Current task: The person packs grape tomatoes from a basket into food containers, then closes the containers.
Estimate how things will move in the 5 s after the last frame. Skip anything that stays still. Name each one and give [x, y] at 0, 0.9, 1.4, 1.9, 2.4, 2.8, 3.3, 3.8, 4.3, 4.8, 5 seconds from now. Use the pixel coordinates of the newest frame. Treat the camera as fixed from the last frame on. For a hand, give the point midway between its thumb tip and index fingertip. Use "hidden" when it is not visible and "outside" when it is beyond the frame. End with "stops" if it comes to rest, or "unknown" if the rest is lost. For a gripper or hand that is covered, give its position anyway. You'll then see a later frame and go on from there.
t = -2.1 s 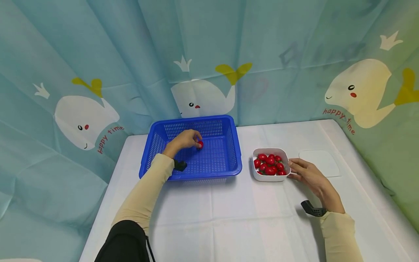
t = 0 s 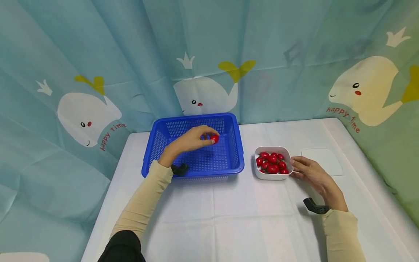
red grape tomato: [215, 138] [249, 151] [262, 154] [266, 156] [267, 156] [266, 156] hidden hidden hidden hidden hidden
left hand: [216, 140] [252, 153] [266, 158] [272, 161] [270, 161] [270, 160] [264, 156] [230, 153] [209, 165] [215, 181] [218, 186]
right hand: [290, 161] [289, 162] [289, 161] [289, 162] [290, 162] [290, 162] [291, 162] [300, 163] [309, 164] [310, 167] [310, 170]

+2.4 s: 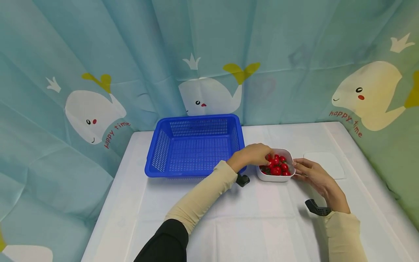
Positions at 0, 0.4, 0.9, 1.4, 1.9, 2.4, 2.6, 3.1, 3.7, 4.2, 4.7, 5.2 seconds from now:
translucent plastic container lid: [324, 165] [324, 165] [324, 165] [324, 165] [324, 165] [324, 165] [324, 165] [324, 165] [322, 163] [318, 160] [319, 155] [316, 155]
left hand: [272, 163] [272, 161] [266, 157] [233, 154] [212, 164] [218, 181] [220, 185] [223, 190] [245, 197] [254, 185] [257, 175] [258, 166]
right hand: [292, 164] [292, 164] [293, 164] [302, 165] [311, 166] [312, 170] [312, 172] [313, 176] [319, 173] [325, 163] [333, 155] [339, 145]

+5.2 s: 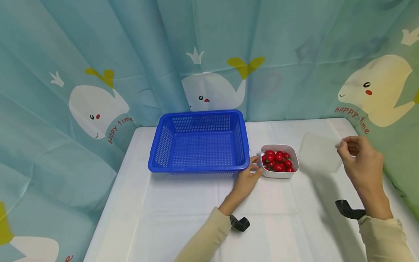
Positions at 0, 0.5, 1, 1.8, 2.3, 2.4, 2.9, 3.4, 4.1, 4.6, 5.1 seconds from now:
translucent plastic container lid: [321, 153] [318, 157] [296, 156] [278, 156] stops
left hand: [261, 163] [263, 162] [264, 161] [264, 161] [265, 159] [265, 159] [269, 163] [268, 161] [263, 154] [262, 150] [261, 150]
right hand: [345, 142] [336, 138] [311, 138] [290, 139] [290, 142] [290, 143] [289, 144] [295, 146] [301, 156] [299, 162] [297, 162]

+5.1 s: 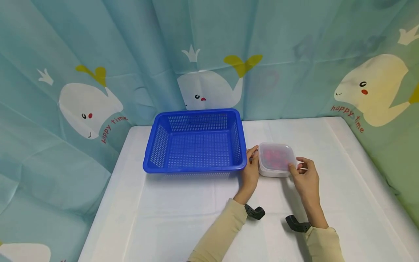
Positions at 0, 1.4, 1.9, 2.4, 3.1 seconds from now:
right hand: [294, 162] [293, 152] [293, 152] [285, 150] [286, 150]

